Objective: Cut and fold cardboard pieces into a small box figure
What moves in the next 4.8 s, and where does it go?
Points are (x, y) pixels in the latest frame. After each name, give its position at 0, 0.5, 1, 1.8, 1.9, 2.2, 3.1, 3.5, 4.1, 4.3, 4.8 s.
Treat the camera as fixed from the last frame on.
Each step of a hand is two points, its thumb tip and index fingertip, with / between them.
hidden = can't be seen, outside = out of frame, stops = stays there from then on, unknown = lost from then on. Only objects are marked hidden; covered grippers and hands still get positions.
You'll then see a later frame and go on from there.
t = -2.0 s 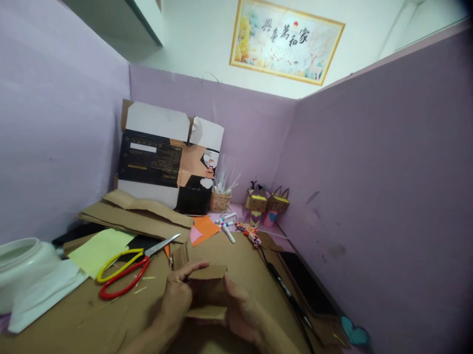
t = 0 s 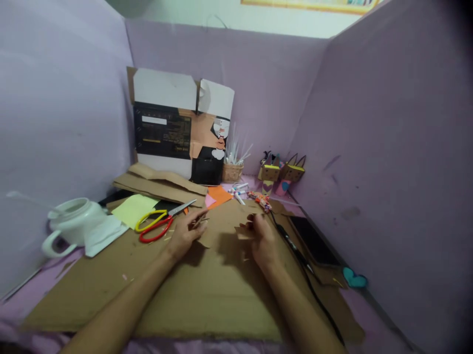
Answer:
folded cardboard strip with black patches: (198, 225) (200, 224) (212, 244) (215, 238) (214, 237) (207, 234) (204, 234) (193, 225) (195, 218) stops
folded cardboard strip with thin black stripes: (247, 234) (235, 221) (238, 227) (238, 227) (238, 227) (238, 227) (267, 214) (243, 222) (216, 235) (232, 257) (239, 269)
left hand: (208, 227)/(209, 212) (209, 223)/(210, 214) (212, 228)/(219, 222) (211, 227)/(214, 221) (215, 235)/(216, 223) (205, 230)/(206, 219) (205, 233)/(207, 220) (189, 216)/(181, 204) (213, 226)/(217, 228) (221, 229)/(227, 235) (234, 291)/(237, 294)
right hand: (258, 217)/(248, 210) (246, 215)/(250, 210) (210, 262)/(214, 235) (229, 258)/(222, 262) (230, 262)/(220, 261) (251, 233)/(249, 228) (257, 219)/(255, 221) (244, 232)/(246, 228) (242, 232)/(223, 234) (232, 256)/(229, 257) (244, 280)/(238, 276)

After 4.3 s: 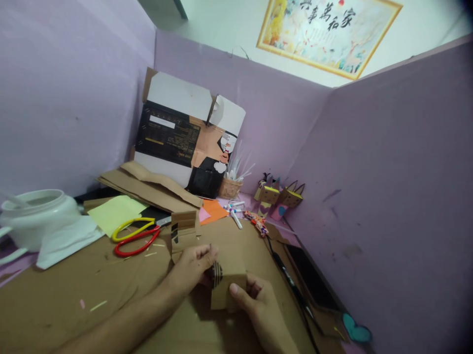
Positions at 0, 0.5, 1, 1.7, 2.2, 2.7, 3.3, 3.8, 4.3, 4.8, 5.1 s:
folded cardboard strip with thin black stripes: (228, 287) (233, 303) (228, 313) (228, 311) (225, 309) (223, 306) (224, 298) (228, 303) (226, 255) (220, 257) (222, 259)
left hand: (219, 249)/(223, 257) (227, 335)/(229, 340) outside/(233, 347) (213, 339)/(230, 329) (216, 340)/(226, 353) unknown
right hand: (230, 286)/(224, 286) (239, 320)/(229, 312) outside/(230, 331) (240, 339)/(230, 340) (241, 340)/(230, 349) (240, 340)/(232, 347) (236, 320)/(244, 271) (241, 326)/(240, 275) (238, 271)/(250, 237) (219, 259)/(216, 254) (225, 255)/(220, 252)

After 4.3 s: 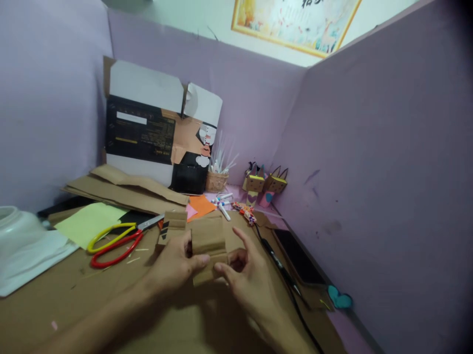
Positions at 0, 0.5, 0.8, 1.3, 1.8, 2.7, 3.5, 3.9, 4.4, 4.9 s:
folded cardboard strip with thin black stripes: (209, 250) (202, 253) (205, 255) (207, 256) (208, 260) (207, 252) (211, 255) (208, 263) (213, 260) (215, 266)
left hand: (213, 260)/(216, 238) (206, 256)/(209, 238) (209, 254)/(212, 239) (203, 255)/(209, 246) unknown
right hand: (222, 264)/(234, 228) (200, 256)/(199, 251) (207, 251)/(203, 248) (211, 254)/(210, 248) (223, 238)/(210, 239) (206, 256)/(213, 234) (215, 248)/(211, 251) (210, 257)/(207, 267) (227, 244)/(225, 263) (230, 243)/(228, 262)

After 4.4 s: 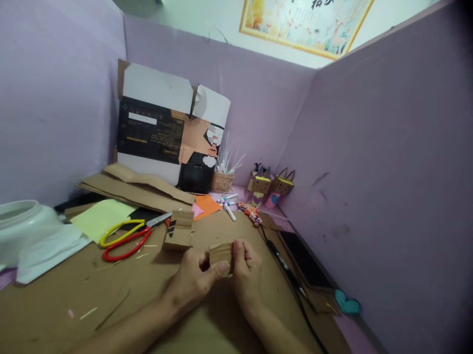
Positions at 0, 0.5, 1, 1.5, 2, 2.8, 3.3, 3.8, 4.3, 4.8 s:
folded cardboard strip with black patches: (179, 231) (179, 231) (179, 231) (179, 231) (179, 231) (179, 231) (179, 231) (179, 231) (177, 228) (185, 246)
folded cardboard strip with thin black stripes: (221, 258) (223, 264) (218, 256) (219, 251) (220, 244) (211, 252) (218, 261) (223, 258) (222, 243) (216, 242)
left hand: (224, 261)/(210, 277) (227, 260)/(211, 276) (222, 251)/(209, 265) (212, 241)/(205, 259) (211, 237)/(202, 259) (218, 254)/(219, 258) (206, 252)/(207, 265) (212, 246)/(211, 249) (162, 222)/(167, 223) (174, 237)/(174, 222)
right hand: (235, 242)/(232, 262) (237, 242)/(236, 261) (237, 234)/(232, 251) (244, 227)/(232, 238) (224, 247)/(219, 238) (223, 253)/(219, 248) (223, 254)/(216, 261) (231, 249)/(227, 261) (240, 257)/(227, 232) (233, 243)/(227, 236)

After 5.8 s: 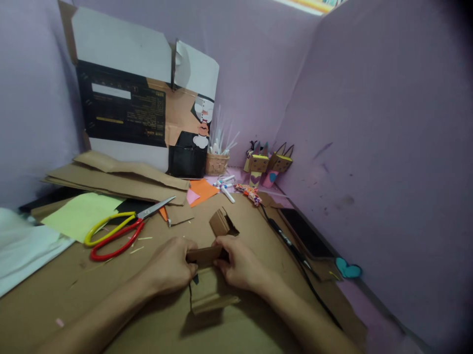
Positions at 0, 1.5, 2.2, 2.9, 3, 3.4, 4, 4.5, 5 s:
folded cardboard strip with black patches: (208, 275) (206, 287) (203, 256) (213, 255) (212, 253) (210, 241) (183, 222) (185, 244) (169, 217)
folded cardboard strip with thin black stripes: (224, 223) (224, 223) (224, 223) (224, 223) (224, 223) (224, 223) (221, 234) (222, 230) (217, 235)
left hand: (188, 266)/(192, 268) (195, 292)/(198, 292) (202, 265)/(196, 258) (214, 245)/(205, 263) (218, 252)/(210, 271) (204, 238)/(192, 259) (181, 214)/(175, 236) (197, 246)/(197, 222) (171, 238)/(183, 212)
right hand: (220, 263)/(215, 258) (220, 284)/(218, 291) (212, 254)/(211, 253) (224, 235)/(221, 250) (227, 234)/(222, 248) (241, 222)/(230, 234) (230, 245)/(225, 207) (217, 241)/(231, 207) (211, 245)/(230, 212)

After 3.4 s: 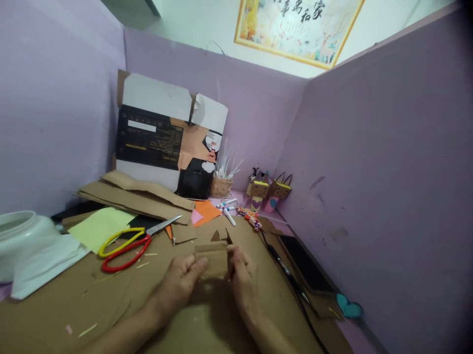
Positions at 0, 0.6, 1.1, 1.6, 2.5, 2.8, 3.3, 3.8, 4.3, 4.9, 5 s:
folded cardboard strip with black patches: (211, 260) (189, 240) (190, 260) (180, 235) (171, 246) (171, 246) (179, 238) (193, 245) (208, 270) (194, 275) (195, 274)
folded cardboard strip with thin black stripes: (221, 237) (222, 255) (223, 249) (219, 252) (210, 261) (226, 237) (233, 233) (238, 232) (238, 239) (242, 235) (242, 234)
left hand: (206, 257)/(194, 277) (188, 233)/(180, 253) (199, 264)/(201, 241) (177, 254)/(189, 231) (199, 248)/(204, 236) (172, 235)/(176, 219) (183, 257)/(185, 259) (188, 242)/(186, 246) (191, 264)/(197, 264) (188, 246)/(189, 246) (189, 246)/(188, 249)
right hand: (240, 245)/(229, 256) (229, 268)/(227, 229) (217, 262)/(232, 230) (212, 264)/(231, 235) (232, 247)/(196, 266) (238, 244)/(228, 240) (230, 246)/(246, 226) (247, 238)/(241, 232) (254, 234)/(235, 236) (261, 231)/(239, 233) (262, 230)/(238, 232)

